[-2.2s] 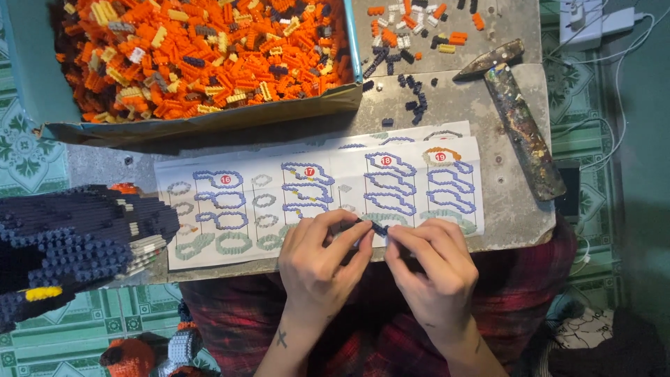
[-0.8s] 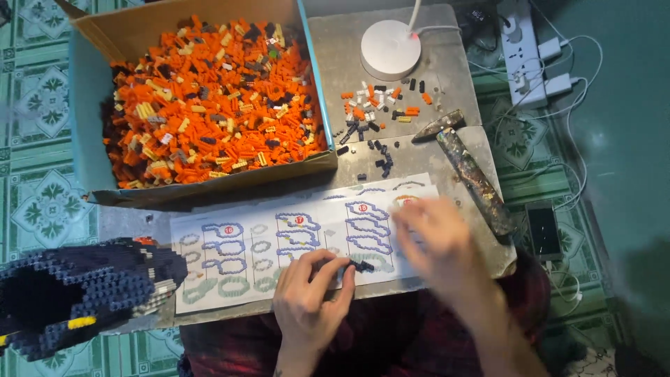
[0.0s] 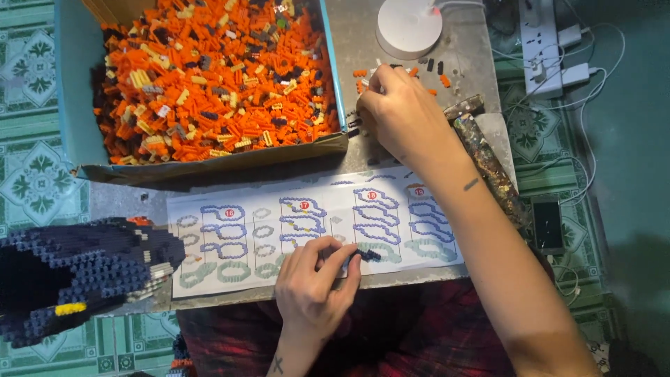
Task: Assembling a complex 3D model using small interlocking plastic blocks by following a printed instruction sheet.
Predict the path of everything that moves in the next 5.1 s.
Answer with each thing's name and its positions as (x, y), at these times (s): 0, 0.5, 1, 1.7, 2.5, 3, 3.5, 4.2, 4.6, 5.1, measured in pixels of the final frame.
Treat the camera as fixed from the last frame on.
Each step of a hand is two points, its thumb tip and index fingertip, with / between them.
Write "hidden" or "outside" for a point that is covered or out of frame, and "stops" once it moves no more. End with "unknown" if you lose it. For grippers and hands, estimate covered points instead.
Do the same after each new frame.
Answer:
dark navy block strip: (362, 253) (362, 255) (363, 251) (362, 247) (370, 248) (370, 247) (370, 246) (374, 252) stops
small dark navy block piece: hidden hidden hidden (397, 245) (385, 249) (382, 248) (381, 249) (381, 256) hidden hidden
left hand: (353, 260)/(352, 248) (353, 260)/(352, 247) (356, 260)/(353, 245) (357, 256)/(352, 241) (367, 256)/(363, 242) (367, 255)/(363, 242) (368, 256)/(366, 241) (369, 258)/(367, 244) (368, 258)/(366, 246) (367, 256)/(363, 237)
right hand: (366, 109)/(368, 107) (396, 180)/(394, 170) (406, 262)/(403, 246) (403, 264)/(400, 247) (396, 262)/(392, 248) (392, 264)/(390, 250) (390, 265)/(390, 248) (391, 269)/(385, 255) (415, 216)/(415, 213) (411, 151)/(408, 141)

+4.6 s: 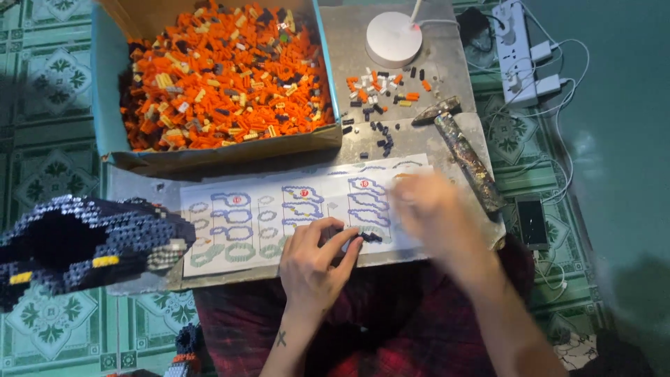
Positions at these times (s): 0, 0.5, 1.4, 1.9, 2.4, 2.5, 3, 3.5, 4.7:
dark navy block strip: (363, 236) (362, 235) (365, 220) (365, 216) (365, 218) stops
small dark navy block piece: hidden (384, 141) (375, 216) (371, 214) (371, 217) (372, 218) (371, 217) (371, 216) hidden
left hand: (356, 240)/(354, 229) (355, 239)/(351, 221) (361, 234)/(363, 216) (359, 233)/(360, 214) (357, 233)/(359, 215) (357, 234)/(359, 215) (358, 234)/(359, 216) (358, 236)/(360, 217) (360, 232)/(363, 222)
right hand: (398, 201)/(397, 197) (393, 145)/(390, 135) (393, 237)/(388, 225) (386, 234)/(380, 220) (386, 235)/(380, 223) (386, 235)/(380, 223) (388, 232)/(378, 216) (388, 232)/(374, 214) (383, 214)/(375, 219)

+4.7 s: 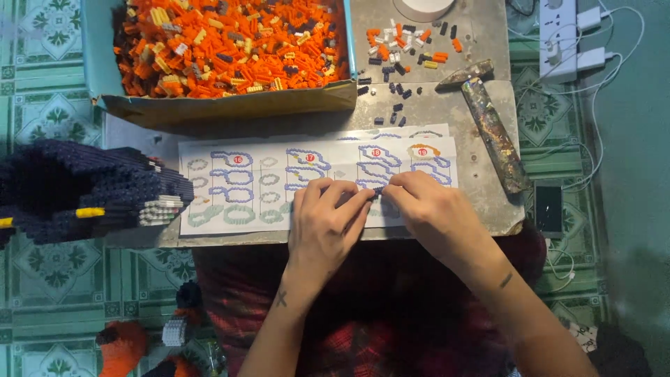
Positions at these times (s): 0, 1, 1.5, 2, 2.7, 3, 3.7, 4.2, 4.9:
dark navy block strip: (376, 192) (375, 193) (369, 196) (370, 195) (370, 196) (365, 199) (360, 212) (362, 203) (364, 207)
paint-speckled hammer: (490, 126) (468, 195) (430, 219) (438, 216) (428, 220) (432, 218) (493, 178) (491, 138) (489, 139)
left hand: (370, 202)/(374, 192) (362, 208)/(363, 194) (361, 209)/(362, 196) (360, 209)/(362, 195) (360, 209)/(362, 195) (350, 216)/(354, 183) (347, 207)/(352, 189) (348, 207)/(354, 171) (353, 209)/(350, 180)
right hand: (396, 185)/(388, 189) (487, 244)/(486, 194) (451, 271)/(451, 228) (457, 274)/(460, 232) (456, 277)/(451, 232) (459, 278)/(459, 238) (511, 231)/(517, 192) (498, 192)/(500, 152) (374, 242)/(380, 207)

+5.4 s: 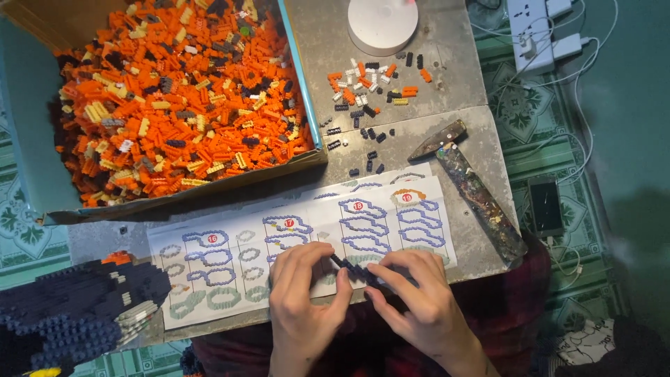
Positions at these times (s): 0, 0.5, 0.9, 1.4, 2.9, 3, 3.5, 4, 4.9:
dark navy block strip: (356, 272) (337, 276) (315, 281) (375, 290) (374, 278) (374, 277) (373, 284) (379, 290) (400, 332)
tiny dark navy block: (370, 167) (370, 167) (375, 160) (403, 267) (378, 274) (377, 274) (374, 282) (385, 285) (403, 321)
left hand: (343, 277)/(331, 252) (327, 283)/(321, 261) (308, 283)/(299, 253) (377, 302)/(379, 279) (373, 292)/(377, 278) (373, 292)/(376, 278) (373, 293)/(376, 282) (380, 305)/(384, 289) (396, 353)/(405, 338)
right hand: (372, 295)/(371, 268) (404, 219)/(393, 203) (377, 172)/(373, 162) (410, 282)/(407, 266) (385, 285)/(381, 275) (384, 286)/(381, 276) (380, 295)/(381, 283) (394, 297)/(393, 286) (409, 338)/(411, 328)

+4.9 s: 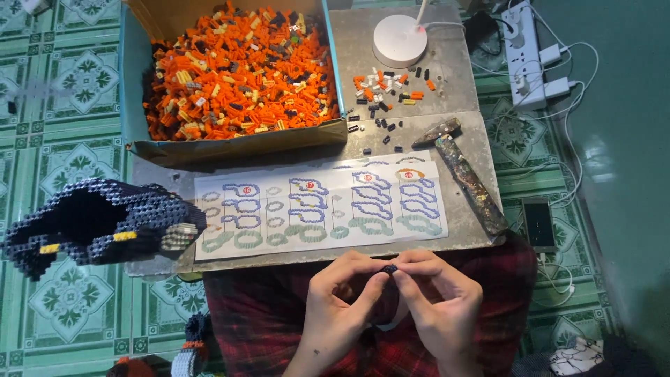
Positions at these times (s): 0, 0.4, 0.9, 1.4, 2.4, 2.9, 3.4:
dark navy block strip: (388, 270) (385, 275) (379, 275) (326, 248) (357, 223) (347, 221) (347, 221)
left hand: (384, 282)/(392, 270) (383, 288)/(389, 275) (376, 291)/(383, 276) (339, 257)/(341, 242) (369, 228)/(345, 196) (359, 230)/(334, 187) (340, 225)/(324, 195)
right hand: (396, 283)/(398, 273) (394, 286)/(395, 277) (386, 285)/(388, 277) (372, 218)/(368, 204) (388, 181)/(384, 173) (391, 189)/(384, 177) (393, 202)/(388, 189)

